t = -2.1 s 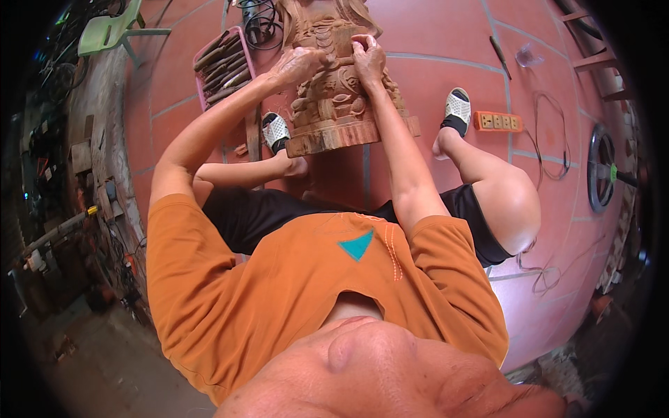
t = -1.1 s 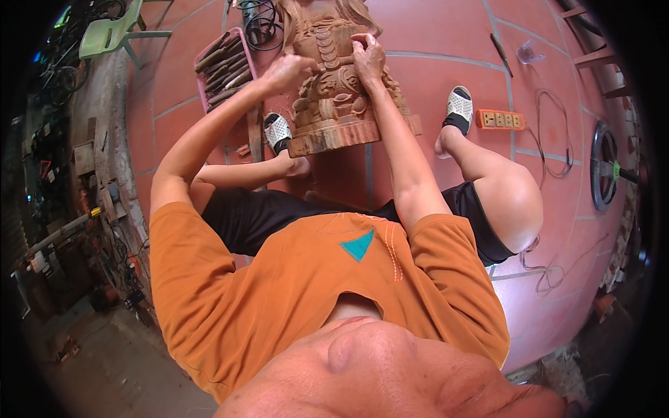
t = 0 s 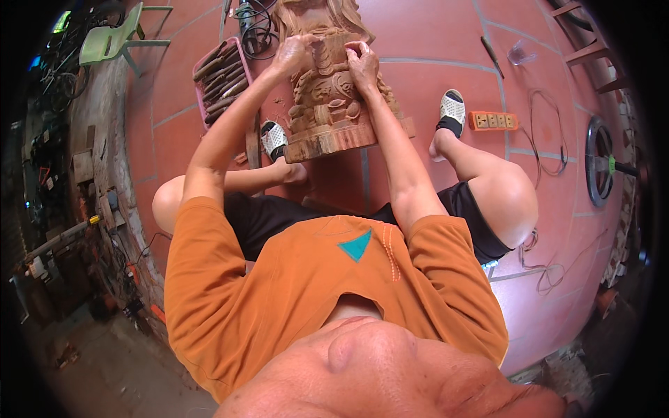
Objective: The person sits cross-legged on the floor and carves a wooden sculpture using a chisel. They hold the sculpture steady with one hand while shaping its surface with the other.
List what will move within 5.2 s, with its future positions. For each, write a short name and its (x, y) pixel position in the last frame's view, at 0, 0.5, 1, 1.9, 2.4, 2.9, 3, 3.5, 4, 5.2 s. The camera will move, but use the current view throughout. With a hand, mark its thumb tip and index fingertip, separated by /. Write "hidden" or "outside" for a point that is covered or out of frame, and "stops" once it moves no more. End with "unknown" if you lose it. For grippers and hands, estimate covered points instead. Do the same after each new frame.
wood carving chisel: (317, 41) (330, 40) (345, 42) (342, 41) (345, 40) (343, 40) (343, 41) (349, 57) (348, 59) (362, 38)
left hand: (313, 48)/(320, 41) (327, 46)/(324, 36) (302, 39)/(300, 35) (312, 44)/(311, 42) stops
right hand: (350, 49)/(348, 46) (341, 43)/(339, 43) (348, 45)/(348, 40) (343, 43)/(340, 36) (341, 43)/(336, 40) (341, 40)/(340, 35) (342, 41)/(341, 36) (349, 59)/(343, 57) stops

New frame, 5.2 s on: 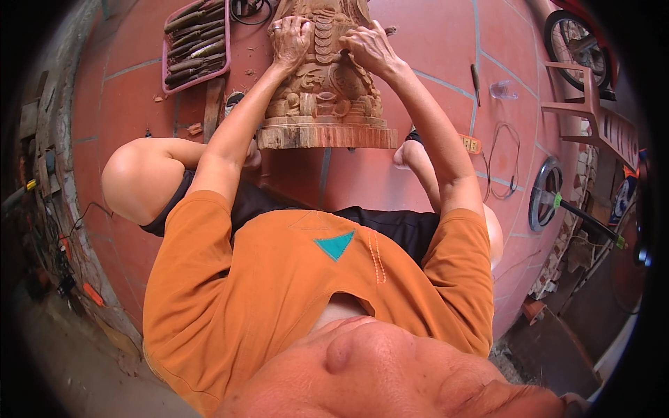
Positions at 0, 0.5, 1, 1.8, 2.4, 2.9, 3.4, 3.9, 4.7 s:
wood carving chisel: (368, 34) (373, 45) (350, 37) (348, 42) (351, 53) (351, 60) (350, 65) (360, 62) (379, 46)
right hand: (353, 45)/(344, 45) (353, 49)/(344, 47) (343, 37)/(340, 32) (345, 45)/(344, 39) (342, 53)/(340, 49) (343, 57)/(335, 56) (353, 62)/(346, 60) (364, 59)/(358, 59) (382, 46)/(375, 39)

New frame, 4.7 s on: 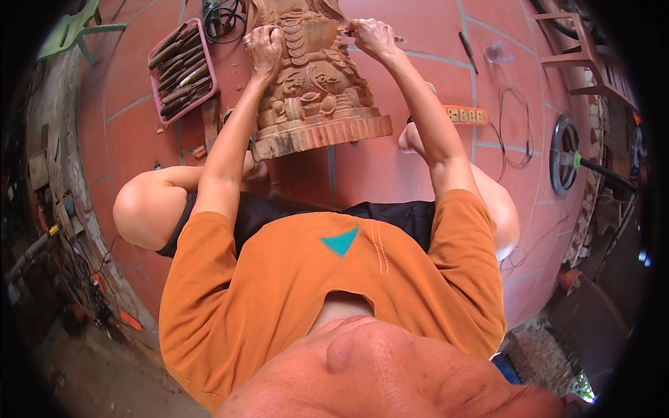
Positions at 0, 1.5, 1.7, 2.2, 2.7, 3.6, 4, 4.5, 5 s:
wood carving chisel: (355, 33) (346, 37) (352, 28) (349, 34) (342, 43) (344, 45) (352, 22) stops
right hand: (357, 33)/(349, 28) (346, 38)/(343, 35) (347, 28)/(346, 25) (345, 36)/(344, 33) (341, 42)/(341, 39) (344, 44)/(342, 42) (347, 21)/(349, 19) (355, 21)/(352, 20) (348, 25)/(348, 20)

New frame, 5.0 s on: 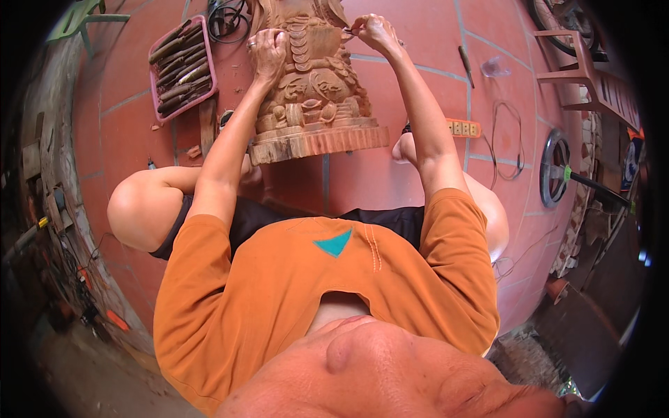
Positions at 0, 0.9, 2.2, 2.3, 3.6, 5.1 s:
wood carving chisel: (355, 30) (346, 41) (361, 46) (362, 43) (349, 50) (345, 44)
left hand: (281, 37)/(279, 33) (280, 35)/(278, 32) (279, 37)/(278, 34) (280, 36)/(278, 33) (282, 35)/(281, 32) (334, 30)/(336, 13)
right hand: (351, 34)/(351, 29) (346, 43)/(344, 39) (359, 44)/(356, 44) (360, 42)/(357, 42) (351, 53)/(349, 50) (354, 35)/(358, 25)

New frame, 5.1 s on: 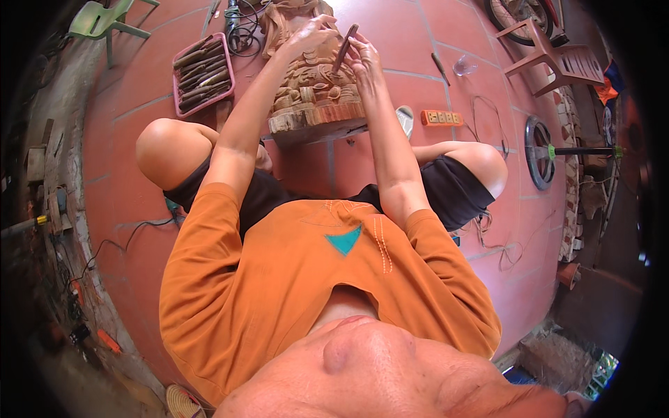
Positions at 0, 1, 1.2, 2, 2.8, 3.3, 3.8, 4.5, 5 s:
wood carving chisel: (345, 47) (297, 44) (302, 65) (306, 60) (284, 46) (274, 21) (285, 19) (285, 23) (294, 29)
left hand: (336, 35)/(337, 25) (292, 52)/(299, 44) (295, 67)/(303, 60) (298, 65)/(307, 57) (275, 48)/(286, 43) (266, 24)/(272, 20) (280, 22)/(281, 21) (279, 27)/(287, 25) (288, 32)/(293, 30)
right hand: (351, 39)/(353, 33) (336, 57)/(335, 54) (339, 57)/(338, 54) (338, 58)/(336, 54) (332, 58)/(332, 54) (325, 54)/(330, 48) stops

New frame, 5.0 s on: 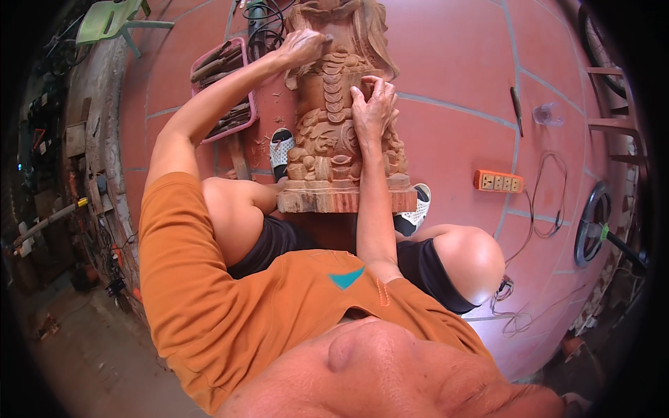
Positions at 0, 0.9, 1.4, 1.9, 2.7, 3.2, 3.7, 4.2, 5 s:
wood carving chisel: (325, 39) (317, 49) (329, 44) (325, 27) (321, 41) (313, 18) (318, 21) (326, 32) (322, 18)
left hand: (316, 45)/(325, 39) (309, 52)/(321, 49) (314, 44)/(320, 45) (315, 30)/(326, 27) (312, 42)/(319, 40) (310, 22)/(312, 19) (310, 25)/(311, 24) (319, 35)/(321, 34) (323, 21)/(322, 20)

